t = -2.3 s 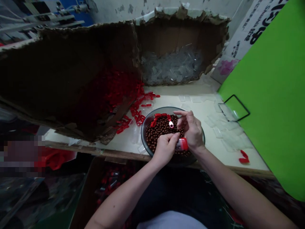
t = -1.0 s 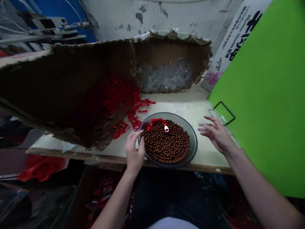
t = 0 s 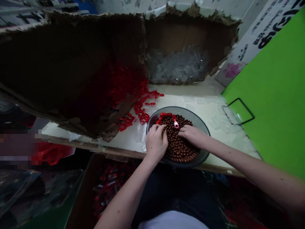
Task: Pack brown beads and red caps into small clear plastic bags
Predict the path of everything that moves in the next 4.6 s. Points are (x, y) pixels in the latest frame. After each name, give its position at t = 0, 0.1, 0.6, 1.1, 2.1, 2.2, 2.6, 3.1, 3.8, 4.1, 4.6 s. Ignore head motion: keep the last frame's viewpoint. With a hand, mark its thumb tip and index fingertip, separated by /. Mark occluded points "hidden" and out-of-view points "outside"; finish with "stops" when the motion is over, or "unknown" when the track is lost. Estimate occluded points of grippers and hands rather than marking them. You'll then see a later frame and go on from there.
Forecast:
small clear plastic container: (193, 133) (191, 133) (182, 134) (180, 128) (173, 126) (169, 125) (165, 123) (166, 124) (178, 131) stops
red flip cap with white insert: (175, 122) (175, 122) (175, 122) (175, 122) (175, 122) (175, 122) (174, 118) (176, 120) (183, 123) stops
left hand: (164, 131)/(167, 126) (164, 131)/(167, 126) (165, 131)/(169, 125) (182, 135)/(181, 125) (174, 124)/(175, 122) (171, 123)/(172, 121) (165, 121)/(166, 120) (167, 122)/(168, 120) (181, 131)/(183, 133) (181, 131)/(184, 134) (182, 133)/(184, 136)
right hand: (183, 135)/(181, 139) (181, 139)/(177, 143) (182, 138)/(180, 131) (185, 133)/(181, 123) (180, 127)/(177, 119) (182, 122)/(180, 119) (173, 122)/(176, 120) (175, 125)/(176, 122) (181, 127)/(176, 121) (181, 128)/(178, 122) (181, 130)/(180, 125)

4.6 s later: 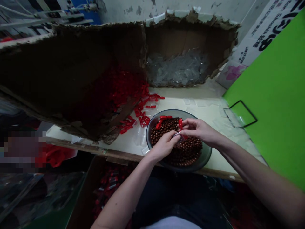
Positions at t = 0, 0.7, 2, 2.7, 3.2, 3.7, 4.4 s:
small clear plastic container: (177, 135) (180, 142) (117, 154) hidden hidden hidden hidden
red flip cap with white insert: (182, 129) (190, 134) (123, 149) hidden hidden hidden hidden
small clear plastic container: hidden hidden hidden hidden (223, 127) (189, 142) hidden
left hand: (181, 136)/(184, 139) (184, 138)/(183, 142) (121, 151)/(120, 150) (104, 171)/(103, 168) (164, 129)/(166, 124) (188, 131)/(188, 131) (142, 133)/(140, 131)
right hand: (180, 133)/(179, 129) (187, 111)/(182, 114) (227, 143)/(232, 138) (220, 141)/(215, 136) (221, 129)/(219, 123) (189, 135)/(186, 128) (182, 131)/(178, 133)

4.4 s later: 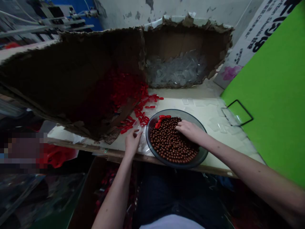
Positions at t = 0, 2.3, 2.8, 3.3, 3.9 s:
small clear plastic container: hidden (188, 123) (185, 119) (182, 119) (160, 120)
right hand: (180, 130)/(177, 132) (191, 126)/(187, 114) (189, 122)/(185, 111) (186, 122)/(182, 111) (170, 120)/(164, 111)

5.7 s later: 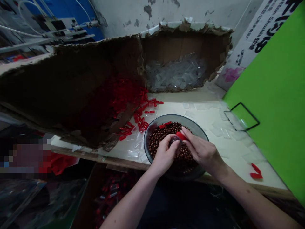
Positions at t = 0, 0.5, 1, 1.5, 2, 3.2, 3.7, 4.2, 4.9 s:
small clear plastic container: (176, 140) (177, 144) (178, 140) (190, 151) (194, 156) (135, 161) hidden hidden hidden
red flip cap: (181, 135) (183, 141) (182, 135) (198, 151) (205, 157) (143, 158) hidden hidden hidden
small clear plastic container: hidden hidden hidden hidden hidden (211, 140) (184, 139) (181, 138) (176, 137)
left hand: (180, 140)/(182, 138) (182, 145)/(184, 142) (184, 138)/(185, 138) (199, 152)/(196, 155) (207, 159)/(205, 162) (141, 165)/(141, 155) (100, 188)/(99, 183) (102, 172)/(98, 166) (177, 145)/(175, 135)
right hand: (186, 142)/(184, 129) (187, 141)/(183, 135) (187, 138)/(181, 134) (202, 119)/(185, 117) (204, 121)/(183, 122) (201, 145)/(203, 134) (186, 139)/(184, 141) (172, 149)/(168, 151) (178, 138)/(172, 130)

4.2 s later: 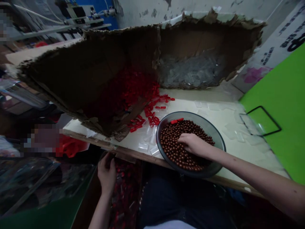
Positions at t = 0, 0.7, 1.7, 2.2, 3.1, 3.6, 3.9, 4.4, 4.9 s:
small clear plastic container: (195, 135) (192, 133) (192, 132) (194, 134) (192, 130) (193, 129) (187, 128) (172, 130) (189, 136)
red flip cap: (177, 121) (177, 121) (177, 121) (177, 121) (177, 121) (177, 121) (182, 121) (191, 122) (205, 120)
left hand: (113, 159)/(109, 153) (193, 141)/(191, 131) (188, 136)/(187, 129) (196, 142)/(195, 130) (192, 136)/(189, 125) (197, 138)/(191, 125) (193, 137)/(186, 123) (175, 133)/(170, 129) (191, 139)/(189, 131)
right hand: (183, 145)/(179, 147) (195, 134)/(189, 126) (196, 135)/(195, 129) (204, 134)/(199, 128) (208, 131)/(202, 123) (192, 126)/(188, 124) unknown

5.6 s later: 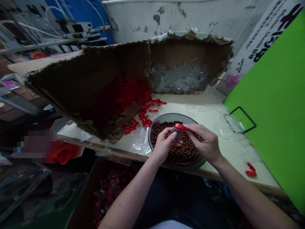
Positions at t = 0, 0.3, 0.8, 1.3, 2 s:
small clear plastic container: (177, 134) (178, 135) (179, 136) (186, 147) (182, 147)
red flip cap: (180, 127) (180, 128) (182, 130) (198, 143) (190, 140)
left hand: (178, 133)/(177, 131) (179, 135)/(178, 132) (181, 134)/(182, 133) (193, 148)/(193, 151) (189, 147)/(187, 152)
right hand: (190, 132)/(183, 126) (187, 134)/(183, 129) (188, 136)/(183, 132) (189, 118)/(170, 123) (188, 117)/(174, 119)

